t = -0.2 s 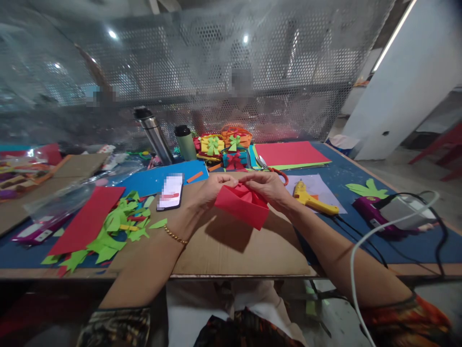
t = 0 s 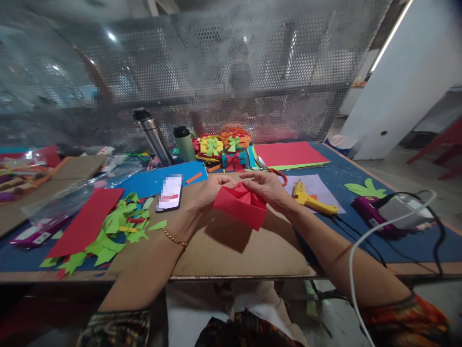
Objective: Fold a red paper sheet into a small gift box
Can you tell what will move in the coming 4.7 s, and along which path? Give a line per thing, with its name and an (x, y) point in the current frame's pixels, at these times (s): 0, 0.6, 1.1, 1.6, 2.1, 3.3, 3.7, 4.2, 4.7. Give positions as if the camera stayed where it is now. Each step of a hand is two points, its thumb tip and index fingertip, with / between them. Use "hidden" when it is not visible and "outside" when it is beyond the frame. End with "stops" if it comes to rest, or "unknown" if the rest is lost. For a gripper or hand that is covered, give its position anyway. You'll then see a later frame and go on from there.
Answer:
red folded paper box: (240, 205) (240, 206) (241, 208) (243, 208) (242, 209) (243, 212) (244, 212) (244, 205) (242, 194)
right hand: (241, 181)/(237, 179) (239, 184)/(244, 188) (240, 185)/(243, 189) (240, 181)/(244, 190) (241, 184)/(245, 191) (241, 184)/(247, 194) (241, 186)/(250, 194) (246, 171)/(248, 177) (243, 178)/(245, 180)

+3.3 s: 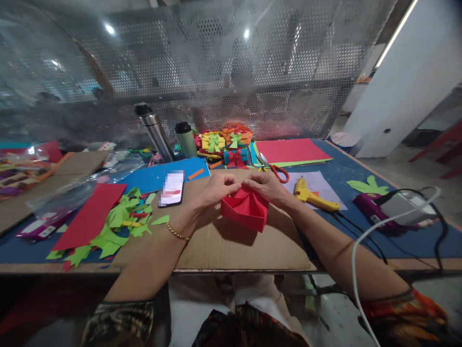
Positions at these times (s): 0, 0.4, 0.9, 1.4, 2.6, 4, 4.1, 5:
red folded paper box: (245, 207) (245, 207) (246, 201) (244, 190) (246, 194) (242, 196) stops
left hand: (240, 186)/(234, 192) (242, 188)/(234, 193) (243, 182)/(233, 191) (239, 176)/(235, 185) (246, 176)/(246, 177) stops
right hand: (243, 180)/(249, 190) (243, 182)/(251, 190) (248, 167)/(250, 173) (246, 173)/(247, 176) (243, 179)/(245, 180) (246, 176)/(242, 182) (247, 175)/(243, 181) (244, 177)/(249, 181)

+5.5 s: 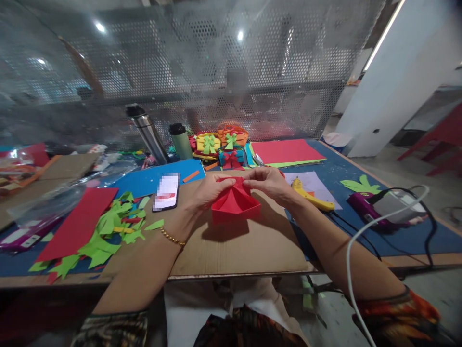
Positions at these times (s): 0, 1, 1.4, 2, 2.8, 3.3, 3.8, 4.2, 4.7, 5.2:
red folded paper box: (235, 201) (235, 205) (235, 207) (235, 206) (235, 201) (234, 201) (232, 195) (235, 193) (236, 197) (241, 191)
left hand: (237, 182)/(238, 187) (238, 187)/(237, 194) (240, 188)/(239, 194) (240, 188)/(239, 193) (241, 184)/(238, 191) (239, 183)/(236, 190) (220, 154)/(236, 174) (235, 170)/(229, 184) (234, 174)/(231, 185) (235, 178)/(238, 181)
right hand: (241, 182)/(244, 184) (241, 189)/(246, 188) (241, 191)/(246, 190) (241, 190)/(247, 190) (242, 183)/(247, 185) (242, 184)/(249, 187) (244, 178)/(251, 183) stops

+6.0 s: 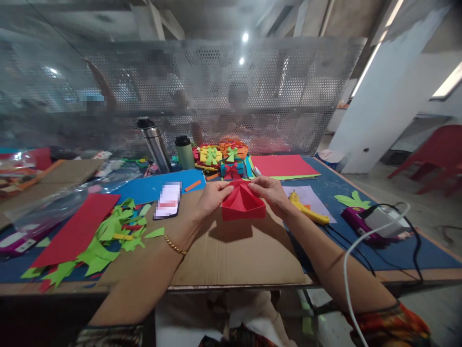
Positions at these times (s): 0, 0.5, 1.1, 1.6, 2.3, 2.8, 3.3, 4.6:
red folded paper box: (243, 200) (242, 201) (241, 199) (240, 199) (241, 201) (245, 221) (243, 211) (240, 206)
left hand: (238, 189)/(238, 192) (241, 188)/(240, 189) (240, 189)/(241, 187) (240, 186)/(238, 182) (240, 187)/(238, 190) (247, 202)/(245, 207) (241, 194)/(238, 201) (234, 188)/(233, 194)
right hand: (247, 184)/(252, 188) (246, 184)/(253, 189) (247, 185)/(247, 187) (247, 184)/(249, 186) (247, 184)/(252, 190) (240, 196)/(243, 198) (246, 185)/(250, 193) (249, 182)/(255, 191)

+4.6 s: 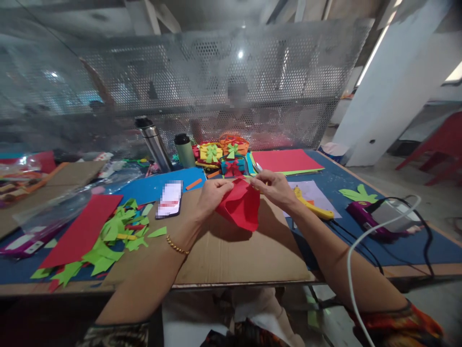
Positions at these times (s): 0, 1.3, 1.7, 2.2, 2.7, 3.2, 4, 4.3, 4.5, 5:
red folded paper box: (240, 203) (243, 209) (243, 211) (241, 211) (242, 212) (242, 217) (243, 220) (242, 219) (242, 221) (245, 222)
left hand: (234, 185)/(234, 192) (239, 188)/(240, 195) (239, 189)/(242, 195) (238, 189)/(241, 194) (237, 191)/(247, 192) (241, 194)/(242, 199) (242, 195)/(236, 203) (240, 193)/(233, 201) (241, 195)/(235, 201) (247, 194)/(235, 201)
right hand: (249, 179)/(255, 187) (246, 180)/(247, 192) (245, 189)/(242, 184) (248, 189)/(244, 193) (247, 188)/(244, 193) (249, 195)/(245, 198) (243, 191)/(249, 197) (245, 181)/(253, 196) (240, 190)/(254, 198) (243, 192)/(251, 199)

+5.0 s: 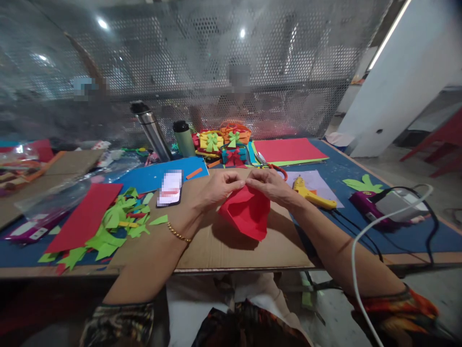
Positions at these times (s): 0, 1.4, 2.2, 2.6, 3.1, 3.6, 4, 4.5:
red folded paper box: (246, 211) (245, 193) (240, 200) (237, 203) (238, 200) (235, 200) (231, 196) (239, 172)
left hand: (249, 183)/(236, 190) (244, 170)/(243, 173) (245, 178)/(246, 177) (242, 178)/(243, 182) (240, 185)/(245, 179) (241, 177)/(240, 177) (238, 164)/(241, 174) (246, 182)/(247, 179)
right hand: (245, 181)/(252, 189) (246, 174)/(250, 180) (246, 170)/(249, 178) (240, 190)/(242, 189) (249, 186)/(246, 186) (243, 175)/(244, 182) (244, 175)/(252, 182) (245, 172)/(254, 179)

